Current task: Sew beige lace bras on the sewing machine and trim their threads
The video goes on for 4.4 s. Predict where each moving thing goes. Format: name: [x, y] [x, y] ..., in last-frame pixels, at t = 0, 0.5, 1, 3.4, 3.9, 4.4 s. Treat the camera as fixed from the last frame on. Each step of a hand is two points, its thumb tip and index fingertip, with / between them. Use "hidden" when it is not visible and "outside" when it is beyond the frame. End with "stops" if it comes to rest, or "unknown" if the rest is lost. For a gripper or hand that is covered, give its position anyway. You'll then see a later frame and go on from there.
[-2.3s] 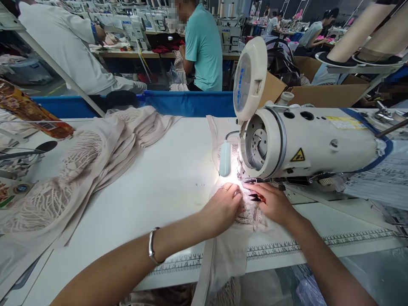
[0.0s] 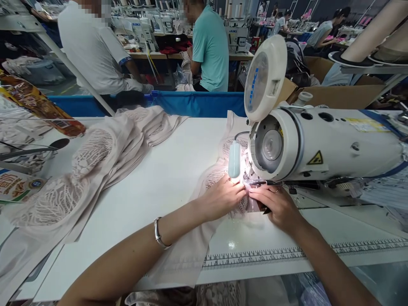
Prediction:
beige lace bra: [222, 177] [221, 173] [221, 172] hidden [174, 234] outside
small black thread snips: [265, 208] [263, 207] [264, 207] [268, 212] [278, 249] outside
left hand: [238, 191]/[242, 195] [238, 194]/[236, 200] [241, 200]/[244, 201] unknown

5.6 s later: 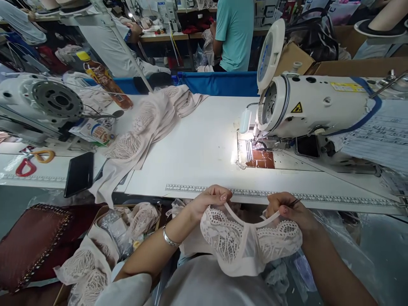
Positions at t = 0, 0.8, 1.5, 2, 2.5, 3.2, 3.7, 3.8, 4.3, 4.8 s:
beige lace bra: [250, 242] [249, 243] [233, 238] [264, 224] [253, 225] [243, 218] [245, 221] [246, 227] [259, 227] [259, 225]
small black thread snips: [293, 203] [292, 206] [268, 227] [290, 235] [274, 225] [311, 226] [314, 221] [328, 225] [294, 224] [301, 218]
left hand: [228, 199]/[212, 201] [229, 200]/[214, 202] [246, 196]/[228, 198] [267, 233]/[267, 223] [259, 220]/[250, 219] [232, 202]/[229, 200] [231, 207]/[225, 204] [236, 216]/[230, 210] [265, 223]/[255, 228] [263, 219]/[252, 224]
right hand: [280, 208]/[283, 218] [281, 209]/[283, 220] [258, 236]/[266, 240] [264, 223]/[269, 236] [280, 212]/[261, 211] [287, 213]/[292, 223] [295, 217]/[296, 224] [303, 227]/[306, 234] [268, 224]/[274, 220] [281, 211]/[282, 220]

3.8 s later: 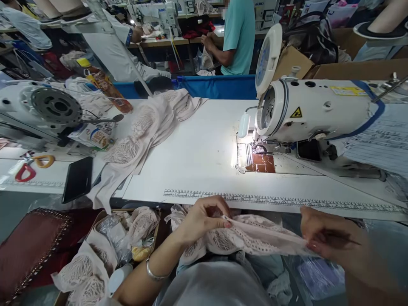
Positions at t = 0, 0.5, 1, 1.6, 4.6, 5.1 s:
beige lace bra: [245, 236] [265, 235] [267, 233] [278, 237] [165, 216] [165, 216]
beige lace bra: [134, 139] [134, 139] [134, 139] [134, 139] [130, 133] [96, 125]
small black thread snips: [331, 235] [296, 233] [303, 227] [301, 229] hidden hidden
left hand: [235, 225]/[229, 218] [265, 232]/[255, 238] [263, 228]/[252, 233] [273, 223]/[268, 232] [140, 156]/[135, 157] [103, 141]/[99, 148]
right hand: [305, 237]/[308, 245] [269, 233]/[275, 228] [282, 219]/[283, 229] [279, 218]/[278, 221] [301, 148]/[300, 145] [294, 168]/[284, 159]

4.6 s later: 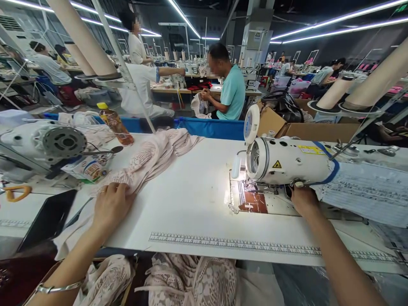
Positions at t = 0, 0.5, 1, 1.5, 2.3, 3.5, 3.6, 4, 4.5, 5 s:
beige lace bra: [131, 172] [112, 169] [203, 246] [229, 225] [223, 220] [216, 225] [214, 224] [224, 227] [253, 220] [250, 212]
small black thread snips: hidden hidden hidden hidden [243, 221] [230, 237] [230, 237] [246, 237] [261, 205] [254, 202]
left hand: [132, 193]/[127, 193] [101, 178]/[95, 186] [199, 202]/[208, 195] [226, 248]/[219, 255] [226, 232]/[217, 246] unknown
right hand: [288, 187]/[287, 184] [285, 208]/[274, 199] unknown

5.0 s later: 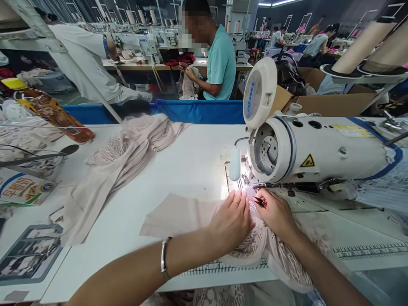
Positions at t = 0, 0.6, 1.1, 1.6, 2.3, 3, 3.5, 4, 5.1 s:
beige lace bra: [263, 231] [261, 232] [261, 233] [261, 232] [261, 231] [260, 227] [251, 215] [251, 224] [252, 213]
small black thread snips: [259, 201] [253, 206] [253, 207] [253, 204] [253, 203] [255, 204] [261, 203] [271, 228] [264, 207]
left hand: [255, 219]/[249, 199] [255, 221]/[249, 203] [255, 221]/[251, 201] [254, 222]/[250, 201] [254, 218]/[249, 193] [241, 215]/[247, 212] [248, 217]/[240, 209] [252, 220]/[245, 211] [251, 216]/[243, 211]
right hand: [256, 198]/[260, 204] [256, 200]/[248, 193] [257, 202]/[247, 192] [257, 202]/[248, 191] [260, 201]/[249, 191] [263, 203]/[249, 192] [266, 205]/[253, 196] [263, 223]/[267, 228] [270, 207]/[251, 192]

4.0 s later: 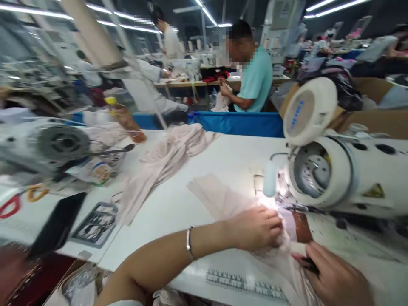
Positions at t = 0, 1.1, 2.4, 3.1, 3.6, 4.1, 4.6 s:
beige lace bra: [280, 251] [283, 238] [286, 237] [284, 230] [280, 222] [280, 217] [279, 216]
small black thread snips: [309, 263] [298, 234] [305, 228] [305, 238] [299, 229] stops
left hand: [283, 246]/[275, 233] [283, 241]/[272, 233] [284, 238]/[274, 223] [285, 241]/[278, 220] [272, 226]/[276, 216] [262, 213]/[271, 217] [259, 206]/[268, 214]
right hand: [297, 254]/[302, 262] [307, 237]/[281, 213] [302, 237]/[298, 224] [319, 241]/[283, 220] [308, 230]/[281, 213] [313, 233]/[281, 213] [306, 232]/[284, 213]

